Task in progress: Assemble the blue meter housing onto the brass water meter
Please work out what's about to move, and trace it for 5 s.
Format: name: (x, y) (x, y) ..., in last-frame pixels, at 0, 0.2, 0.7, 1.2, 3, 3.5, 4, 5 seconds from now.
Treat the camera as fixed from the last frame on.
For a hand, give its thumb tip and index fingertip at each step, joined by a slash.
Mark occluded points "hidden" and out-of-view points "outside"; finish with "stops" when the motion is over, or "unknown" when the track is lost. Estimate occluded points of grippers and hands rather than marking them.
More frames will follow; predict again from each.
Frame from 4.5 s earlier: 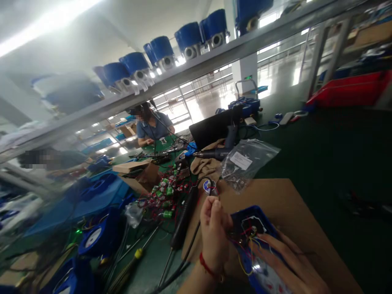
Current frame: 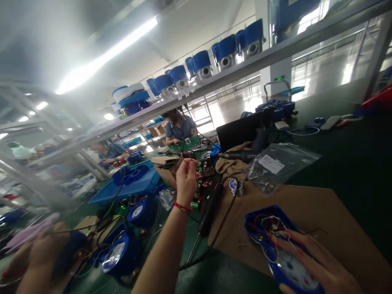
blue water meter housing with dial and wires: hidden (276, 249) (280, 250) (280, 255) (274, 259) (276, 261) (292, 272) (289, 272)
left hand: (194, 160)/(196, 165) (187, 168)/(184, 162) (262, 233)/(272, 232) (240, 194)/(243, 207) (258, 254)/(262, 255) (259, 253)/(263, 256) (259, 251)/(262, 253) (255, 247)/(258, 251)

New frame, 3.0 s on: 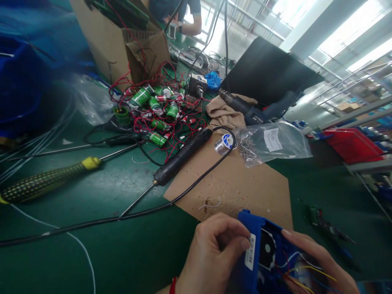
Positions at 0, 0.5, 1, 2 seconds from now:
left hand: (249, 241)/(251, 242) (251, 240)/(250, 241) (249, 236)/(249, 236) (249, 233)/(256, 243)

